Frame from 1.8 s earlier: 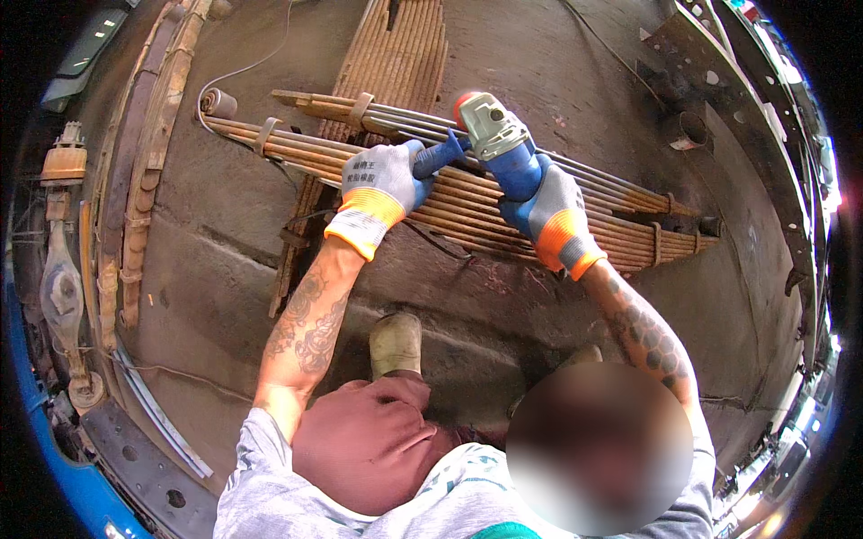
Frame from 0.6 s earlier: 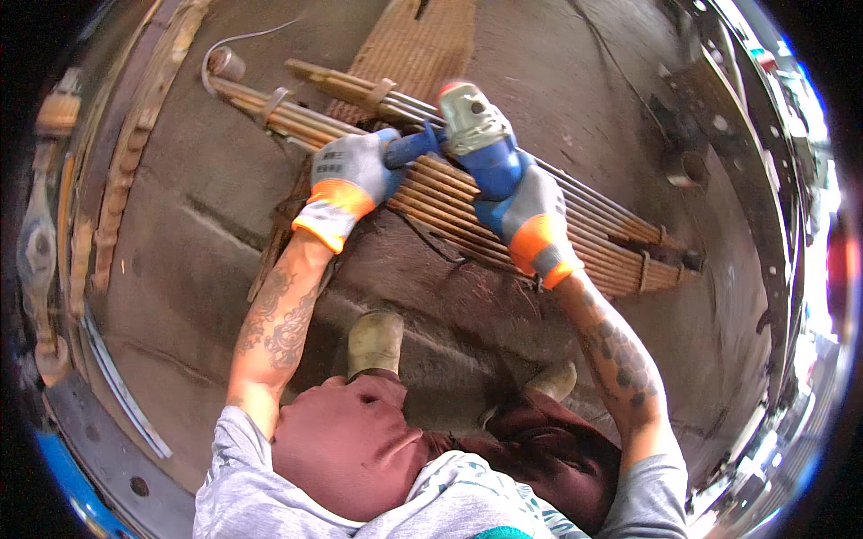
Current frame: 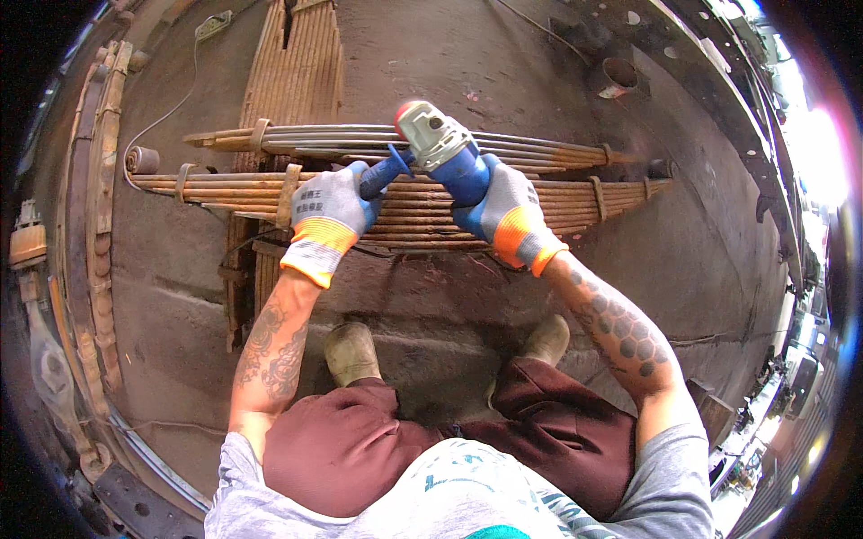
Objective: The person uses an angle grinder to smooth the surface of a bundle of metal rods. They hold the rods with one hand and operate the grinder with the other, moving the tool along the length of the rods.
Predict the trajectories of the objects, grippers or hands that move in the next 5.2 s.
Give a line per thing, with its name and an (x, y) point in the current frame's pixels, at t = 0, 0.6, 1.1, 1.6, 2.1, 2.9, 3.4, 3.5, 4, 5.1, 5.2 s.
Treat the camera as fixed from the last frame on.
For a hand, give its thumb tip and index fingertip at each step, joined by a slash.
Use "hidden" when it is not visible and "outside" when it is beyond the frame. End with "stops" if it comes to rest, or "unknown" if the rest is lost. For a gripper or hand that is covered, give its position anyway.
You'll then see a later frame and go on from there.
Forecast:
blue angle grinder with red wire brush: (442, 148) (490, 155) (534, 159) (559, 166) (569, 139) (664, 147) (675, 157) (674, 161) (612, 170) (597, 164) (596, 165)
grey and black power cord: (127, 162) (127, 162) (127, 162) (127, 162) (127, 162) (180, 174) (270, 159) (289, 163) (278, 154) stops
left hand: (379, 185)/(363, 184) (436, 202)/(419, 192) (498, 192)/(486, 181) (506, 196)/(500, 190) (418, 170)/(392, 148) (190, 130)/(196, 147) (297, 166)/(257, 156) (354, 140)/(325, 100) (574, 191)/(562, 177) (560, 178)/(546, 169) (557, 181)/(544, 173)
right hand: (462, 206)/(475, 174) (514, 209)/(519, 180) (554, 209)/(563, 182) (564, 207)/(568, 180) (557, 191)/(569, 177) (637, 187)/(639, 184) (636, 191)/(644, 183) (636, 199)/(650, 189) (612, 201)/(629, 184) (595, 208)/(606, 186) (595, 209)/(605, 188)

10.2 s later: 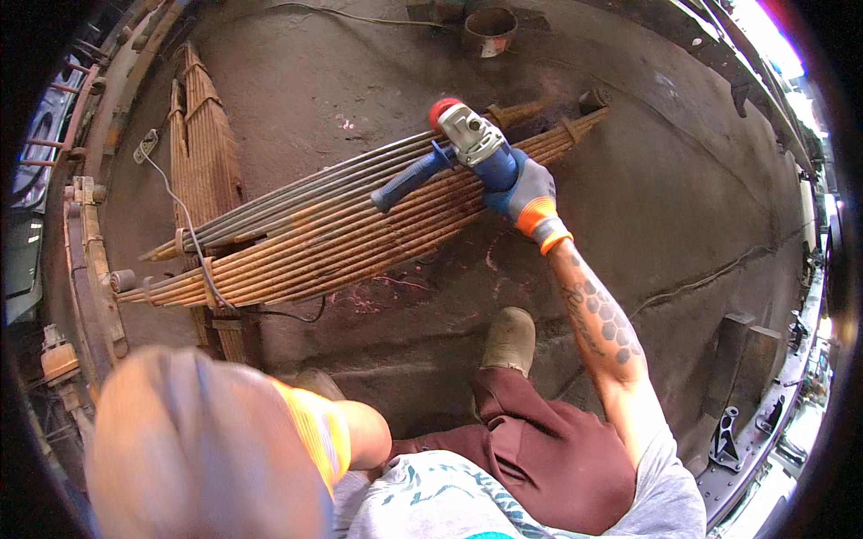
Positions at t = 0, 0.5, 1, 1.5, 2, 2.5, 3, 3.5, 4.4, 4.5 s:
blue angle grinder with red wire brush: (476, 143) (452, 141) (478, 139) (477, 138) (477, 138) (473, 137) (468, 137) (470, 138) (460, 147) (460, 147)

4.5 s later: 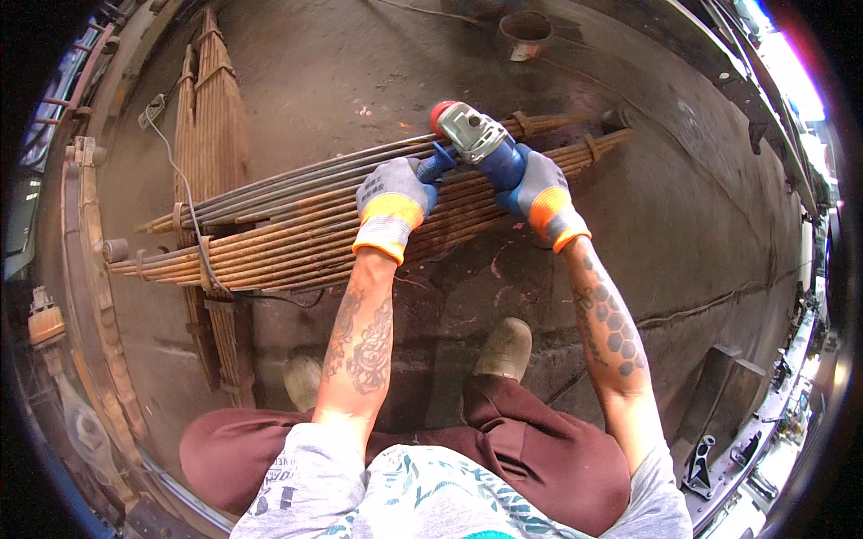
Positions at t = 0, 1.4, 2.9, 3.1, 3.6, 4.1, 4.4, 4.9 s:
blue angle grinder with red wire brush: (479, 140) (485, 137) (458, 149) (442, 151) (399, 157) (396, 168) (460, 149) (508, 147)
left hand: (426, 183)/(422, 170) (427, 175)/(424, 167) (413, 189)/(407, 186) (400, 191)/(390, 190) (367, 199)/(355, 207) (363, 206)/(351, 211) (411, 192)/(403, 193) (458, 189)/(453, 182)
right hand: (502, 189)/(510, 161) (502, 188)/(511, 158) (489, 197)/(494, 164) (477, 200)/(482, 166) (444, 206)/(443, 166) (443, 213)/(445, 177) (489, 198)/(493, 166) (526, 198)/(532, 163)

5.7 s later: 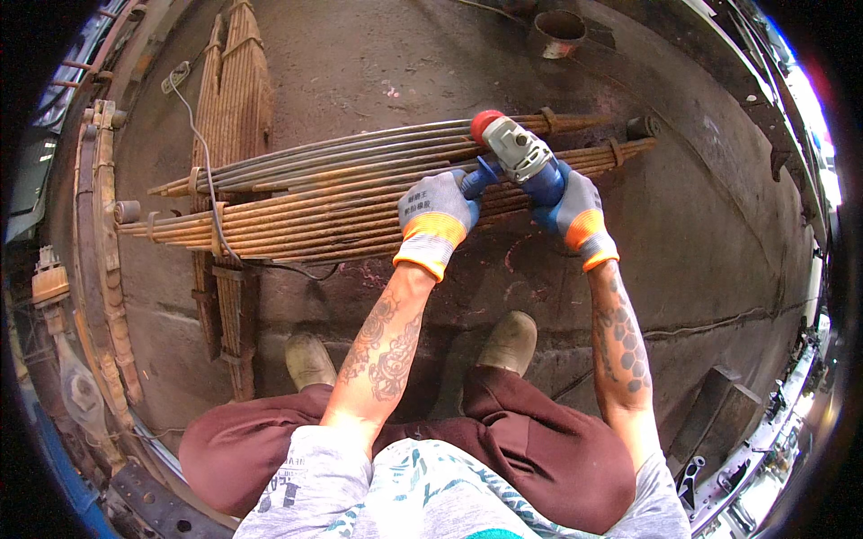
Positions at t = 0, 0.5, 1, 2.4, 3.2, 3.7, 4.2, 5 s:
blue angle grinder with red wire brush: (520, 154) (532, 155) (531, 156) (512, 149) (503, 155) (506, 158) (498, 159) (495, 161)
left hand: (471, 195)/(468, 184) (474, 193)/(471, 182) (473, 191)/(472, 182) (469, 186)/(459, 190) (464, 194)/(452, 200) (465, 199)/(448, 211) (459, 211)/(441, 220) (450, 217)/(429, 233)
right hand: (536, 204)/(547, 170) (537, 207)/(551, 177) (541, 206)/(551, 170) (539, 198)/(542, 164) (541, 209)/(543, 169) (544, 217)/(544, 171) (545, 221)/(543, 169) (545, 231)/(542, 171)

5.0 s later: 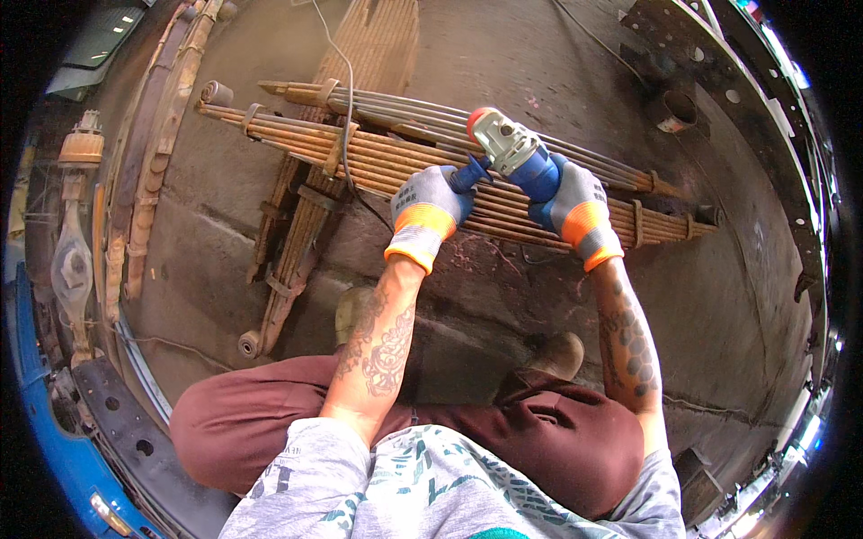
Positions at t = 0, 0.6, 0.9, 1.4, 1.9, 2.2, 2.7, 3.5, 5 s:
blue angle grinder with red wire brush: (512, 150) (480, 137) (466, 132) (623, 194) (664, 241) (637, 212) (633, 198) (637, 196) (638, 192)
left hand: (474, 173)/(459, 183) (442, 172)/(429, 172) (428, 171)/(412, 169) (554, 214)/(548, 209) (610, 261)/(605, 244) (597, 229)/(583, 224) (605, 211)/(581, 217) (606, 211)/(587, 213) (601, 217)/(590, 216)
right hand: (533, 203)/(544, 166) (508, 188)/(515, 147) (497, 181)/(502, 143) (612, 244)/(626, 212) (650, 279)/(668, 260) (626, 255)/(646, 227) (635, 243)/(646, 216) (637, 242)/(645, 212) (639, 232)/(647, 204)

